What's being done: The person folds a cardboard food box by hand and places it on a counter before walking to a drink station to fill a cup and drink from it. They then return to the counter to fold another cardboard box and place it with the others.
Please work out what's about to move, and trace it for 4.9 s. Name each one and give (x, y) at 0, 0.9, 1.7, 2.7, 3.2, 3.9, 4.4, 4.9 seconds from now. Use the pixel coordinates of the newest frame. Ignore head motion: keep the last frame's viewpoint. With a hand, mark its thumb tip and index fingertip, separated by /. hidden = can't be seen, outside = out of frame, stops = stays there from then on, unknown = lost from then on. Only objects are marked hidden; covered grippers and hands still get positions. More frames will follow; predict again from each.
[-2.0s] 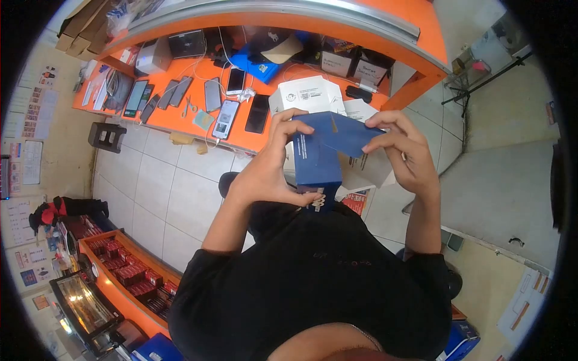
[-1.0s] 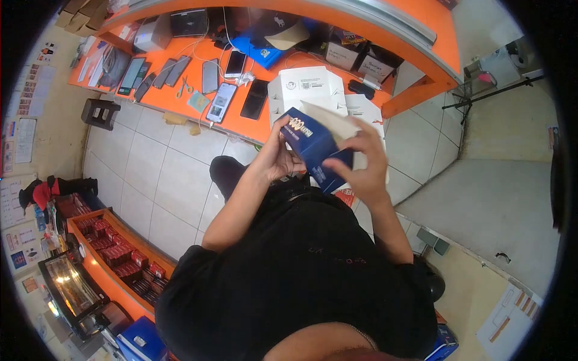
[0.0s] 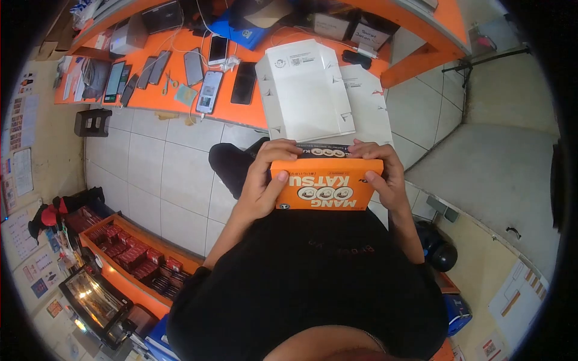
orange and blue cardboard food box: (325, 179) (327, 179) (386, 47) hidden hidden hidden hidden hidden
orange and blue cardboard food box: (305, 90) (305, 90) (305, 90) (305, 90) (305, 90) (305, 85) (356, 112) (328, 92)
left hand: (286, 168)/(293, 153) (280, 145)/(284, 142) (321, 99)/(319, 90) (304, 110)/(302, 98) (314, 121)/(308, 101) (315, 126)/(320, 118) (357, 162)/(367, 156) (348, 98)/(348, 91)
right hand: (368, 173)/(364, 157) (367, 149)/(358, 145) (410, 90)/(442, 32) unknown

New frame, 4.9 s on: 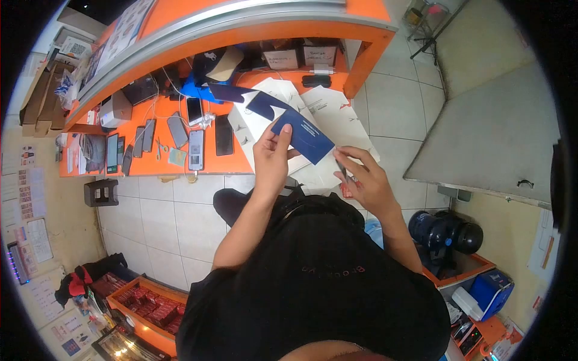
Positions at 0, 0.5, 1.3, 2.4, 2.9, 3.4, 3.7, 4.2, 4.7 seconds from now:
orange and blue cardboard food box: (284, 125) (285, 123) (283, 124) (270, 124) (271, 132) (287, 134) (301, 142) (301, 143) (322, 145)
left hand: (292, 127)/(294, 119) (316, 147)/(316, 135) (297, 128)/(289, 125) (304, 176)/(310, 144) (247, 123)/(261, 118) (284, 139)/(286, 133) (279, 136)/(291, 125) (287, 139)/(282, 133) (269, 193)/(275, 190)
right hand: (342, 172)/(332, 153) (333, 165)/(332, 144) (322, 145)/(337, 143) (319, 173)/(310, 149) (304, 166)/(291, 142) (303, 159)/(299, 138) (302, 149)/(311, 136) (308, 147)/(315, 140) (336, 157)/(337, 124)

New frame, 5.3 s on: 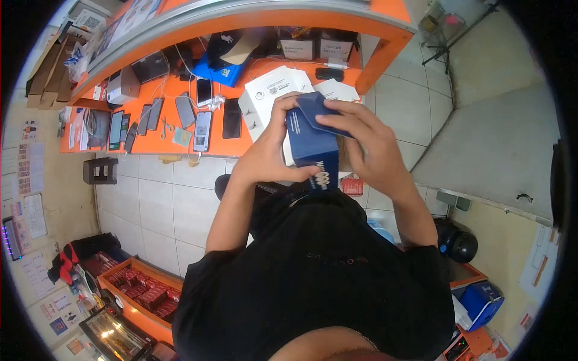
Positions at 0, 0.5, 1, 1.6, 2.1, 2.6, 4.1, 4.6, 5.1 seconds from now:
orange and blue cardboard food box: (314, 140) (290, 130) (290, 154) (316, 185) (313, 190) (313, 189) outside outside outside
left hand: (310, 169)/(300, 102) (263, 110)/(279, 102) (269, 116)/(303, 119) (271, 177)/(273, 148) (280, 181)/(280, 175) (280, 170)/(279, 164) (284, 138)/(281, 133) stops
right hand: (348, 136)/(329, 116) (344, 167)/(324, 131) (314, 174)/(311, 132) (347, 165)/(343, 153) (345, 177)/(344, 173) (348, 158)/(341, 157) outside outside unknown

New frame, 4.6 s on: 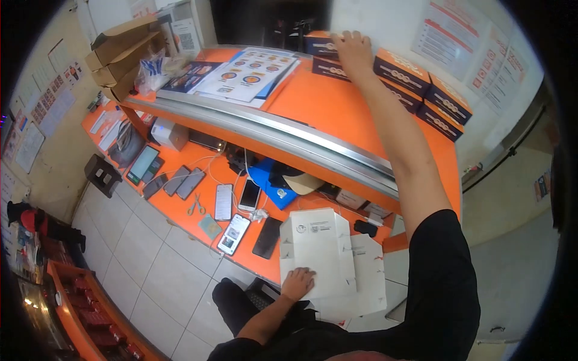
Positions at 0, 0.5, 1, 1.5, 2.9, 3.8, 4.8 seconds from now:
orange and blue cardboard food box: (327, 45) (344, 48) (344, 48) (344, 48) (344, 48) hidden hidden
orange and blue cardboard food box: (318, 253) (318, 253) (318, 253) (318, 253) (318, 253) (319, 251) (358, 276)
left hand: (313, 281)/(314, 273) (315, 279)/(314, 274) (332, 64)/(314, 56) (334, 67)/(328, 59) (381, 81)/(373, 78) (327, 298)/(332, 283) (363, 321)/(368, 312)
right hand: (343, 48)/(336, 36) (392, 55)/(397, 39) (452, 129)/(482, 128) (445, 128)/(472, 122) (446, 125)/(449, 131) (425, 303)/(417, 316) (385, 298)/(386, 287)

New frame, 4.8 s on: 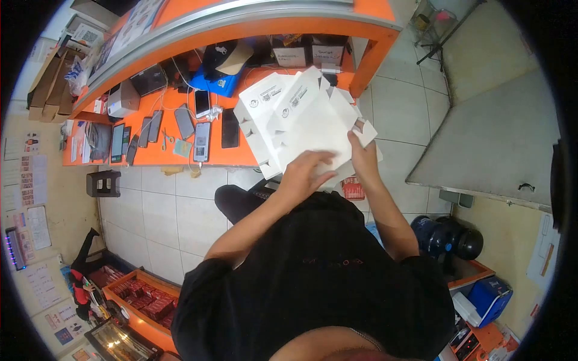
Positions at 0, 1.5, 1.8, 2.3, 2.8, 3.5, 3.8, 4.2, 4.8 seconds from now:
orange and blue cardboard food box: (318, 122) (275, 109) (273, 116) (272, 140) (251, 122) (262, 132) (256, 127) (277, 148) (287, 144)
left hand: (328, 164)/(329, 151) (278, 108)/(274, 106) (295, 116)/(281, 113) (296, 130)/(294, 119) (295, 170)/(300, 137) (262, 131)/(269, 123) (271, 137)/(273, 121) (254, 131)/(270, 123) (278, 131)/(274, 130)
right hand: (349, 132)/(348, 121) (314, 136)/(326, 134) (312, 128)/(327, 128) (297, 150)/(315, 116) (317, 161)/(305, 128) (295, 142)/(285, 124) (286, 157)/(283, 135) (288, 149)/(290, 135) (287, 148)/(292, 127)

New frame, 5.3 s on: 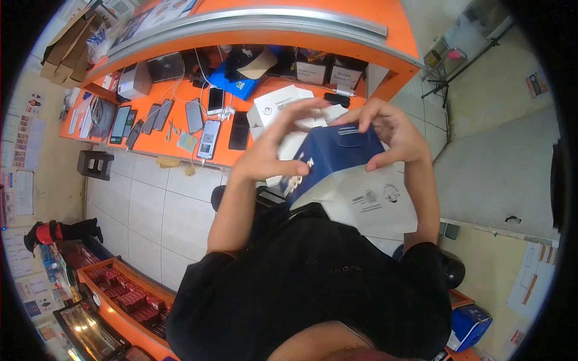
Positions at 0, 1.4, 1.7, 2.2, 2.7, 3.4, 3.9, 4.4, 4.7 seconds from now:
orange and blue cardboard food box: (343, 171) (318, 146) (319, 156) (300, 187) (315, 204) (317, 201) (316, 200) (316, 195) (322, 188)
left hand: (310, 175)/(312, 114) (274, 120)/(299, 127) (275, 131)/(304, 137) (298, 145)/(318, 149) (278, 192)/(283, 162) (289, 194)/(290, 192) (284, 180)/(282, 176) (283, 174)/(282, 170) (296, 179)/(288, 169)
right hand: (364, 171)/(357, 128) (336, 160)/(349, 146) (343, 154)/(352, 144) (311, 194)/(310, 153) (340, 188)/(339, 177) (345, 199)/(345, 194) (351, 172)/(343, 172) (349, 171)/(340, 163) (349, 175)/(356, 141)

